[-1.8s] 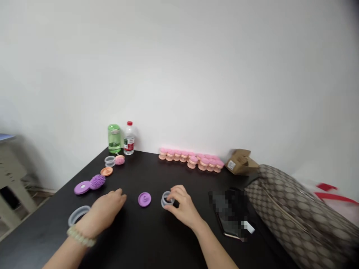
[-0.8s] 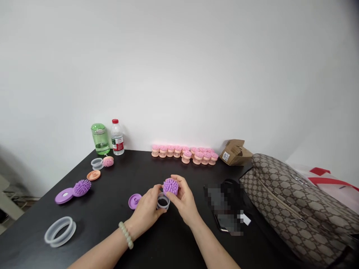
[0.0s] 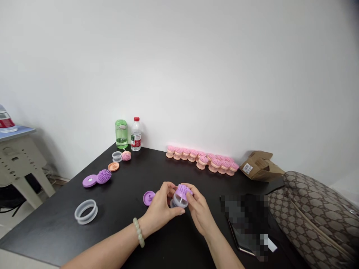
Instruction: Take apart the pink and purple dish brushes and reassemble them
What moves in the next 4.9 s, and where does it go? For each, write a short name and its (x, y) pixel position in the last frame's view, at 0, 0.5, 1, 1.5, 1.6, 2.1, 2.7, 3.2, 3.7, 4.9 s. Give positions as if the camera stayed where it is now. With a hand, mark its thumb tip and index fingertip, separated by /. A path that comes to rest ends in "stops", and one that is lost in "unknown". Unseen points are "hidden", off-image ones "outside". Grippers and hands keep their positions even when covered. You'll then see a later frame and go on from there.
purple bristled brush head: (184, 192) (183, 194) (185, 202) (184, 199) (186, 199) (188, 196) (188, 195) (188, 195) (180, 196) (132, 236)
clear plastic brush body: (179, 201) (176, 202) (177, 212) (175, 205) (177, 203) (177, 198) (177, 197) (178, 198) (169, 197) (129, 257)
left hand: (182, 211)/(177, 190) (183, 211)/(174, 191) (185, 216)/(176, 198) (183, 209)/(175, 202) (183, 210)/(178, 200) (186, 210)/(179, 192) (179, 193)/(177, 189) (178, 193)/(177, 196) (175, 207)/(174, 193) (138, 256)/(131, 227)
right hand: (186, 191)/(181, 186) (183, 196)/(181, 186) (185, 210)/(183, 189) (179, 206)/(181, 189) (180, 203)/(182, 189) (186, 195)/(188, 185) (185, 198)/(190, 184) (185, 199)/(190, 184) (176, 200)/(182, 185) (153, 229)/(153, 202)

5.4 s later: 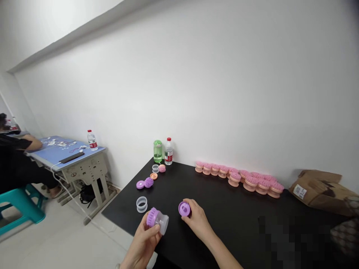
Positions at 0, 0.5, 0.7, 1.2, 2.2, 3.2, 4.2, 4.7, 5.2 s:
purple bristled brush head: (153, 217) (169, 232) (171, 242) (174, 257) outside outside (203, 243) (193, 233) (198, 238)
clear plastic brush body: (162, 223) (177, 237) (179, 247) (186, 264) outside outside (215, 252) (204, 243) (212, 246)
round purple cap: (184, 209) (185, 240) (189, 251) outside outside outside (224, 261) (212, 252) (221, 250)
left hand: (160, 222)/(157, 211) (174, 241)/(176, 231) (177, 254)/(179, 239) outside/(179, 259) outside outside (220, 261)/(207, 245) (208, 251)/(197, 237) (213, 257)/(202, 237)
right hand: (186, 217)/(180, 203) (182, 255)/(180, 225) (183, 265)/(184, 238) outside/(195, 256) outside outside/(231, 253) outside/(223, 238) (209, 264)/(209, 230) unknown

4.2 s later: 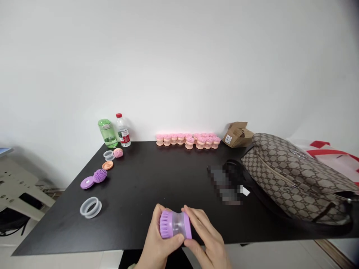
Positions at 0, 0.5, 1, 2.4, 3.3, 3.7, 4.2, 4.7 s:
purple bristled brush head: (166, 224) (154, 222) (162, 221) (152, 172) (186, 141) stops
clear plastic brush body: (178, 225) (167, 224) (176, 220) (154, 177) (186, 145) stops
round purple cap: (187, 226) (176, 226) (184, 217) (156, 179) (187, 148) (184, 149) stops
purple bristled brush head: (100, 176) (100, 176) (100, 176) (100, 176) (100, 176) (100, 176) (100, 176) (125, 174)
left hand: (183, 234)/(170, 220) (170, 233)/(160, 220) (176, 235)/(165, 216) (150, 179)/(153, 169) (188, 144)/(186, 139) (173, 169)/(170, 153) (84, 192)/(79, 180) (130, 180)/(123, 168)
right hand: (187, 239)/(184, 208) (173, 249)/(171, 209) unknown

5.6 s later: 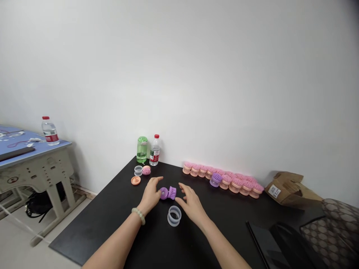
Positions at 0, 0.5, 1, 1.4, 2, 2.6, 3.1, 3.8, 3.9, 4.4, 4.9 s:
purple bristled brush head: (172, 193) (179, 195) (192, 201) (191, 201) (191, 205) (186, 211) (185, 212) (190, 212) (189, 217) (188, 206) (188, 204)
clear plastic brush body: (174, 216) (174, 216) (174, 216) (174, 216) (174, 216) (174, 216) (175, 213) (178, 211) (178, 214) (178, 204) (177, 202)
round purple cap: (164, 194) (167, 193) (175, 195) (168, 188) (178, 195) (169, 195) (163, 195) stops
left hand: (159, 191)/(163, 178) (168, 200)/(172, 190) (178, 201)/(176, 187) (172, 195)/(170, 183) (180, 196)/(179, 187) (165, 214)/(176, 197) (179, 224)/(179, 209) (186, 212)/(183, 209) (185, 209)/(183, 211) (188, 214)/(183, 199) (187, 209)/(182, 198)
right hand: (178, 200)/(177, 185) (178, 201)/(176, 190) (189, 204)/(190, 192) (189, 206)/(188, 194) (188, 209)/(188, 195) (187, 217)/(183, 200) (187, 219)/(182, 204) (190, 219)/(184, 207) (192, 219)/(184, 212) (184, 213)/(186, 196) (183, 210)/(185, 195)

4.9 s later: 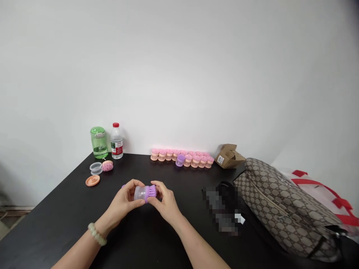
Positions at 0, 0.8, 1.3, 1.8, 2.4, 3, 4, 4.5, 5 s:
purple bristled brush head: (150, 193) outside outside outside outside outside outside outside outside
clear plastic brush body: (140, 194) outside outside outside outside outside outside outside outside
round purple cap: (126, 190) (126, 190) (126, 190) (124, 192) outside outside outside outside outside
right hand: (146, 200)/(149, 184) outside/(155, 261) outside/(147, 239) (121, 198)/(120, 190) outside/(136, 252) outside outside outside outside

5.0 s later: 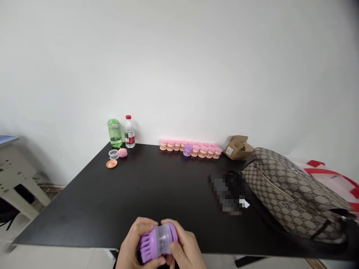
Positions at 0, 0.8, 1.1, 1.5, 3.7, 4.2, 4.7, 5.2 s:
purple bristled brush head: (148, 246) (142, 249) (149, 258) (149, 240) (180, 147) stops
clear plastic brush body: (163, 240) (157, 252) (166, 254) (165, 239) (179, 152) stops
round purple cap: (173, 234) (167, 253) (174, 247) (175, 236) (179, 154) stops
pink bristled brush head: (122, 152) (122, 152) (122, 152) (122, 152) (122, 152) (128, 155) (173, 180) (168, 178)
clear plastic brush body: (114, 155) (114, 155) (114, 155) (114, 155) (114, 155) (126, 162) (141, 171) (158, 181)
left hand: (166, 260)/(155, 231) outside/(161, 245) outside/(163, 242) outside/(159, 227) (166, 160)/(167, 148) (128, 155)/(126, 152) (169, 190)/(173, 180) (159, 185)/(164, 177)
right hand: (168, 240)/(157, 228) outside/(163, 229) (171, 254)/(167, 250) (172, 243)/(166, 230) unknown

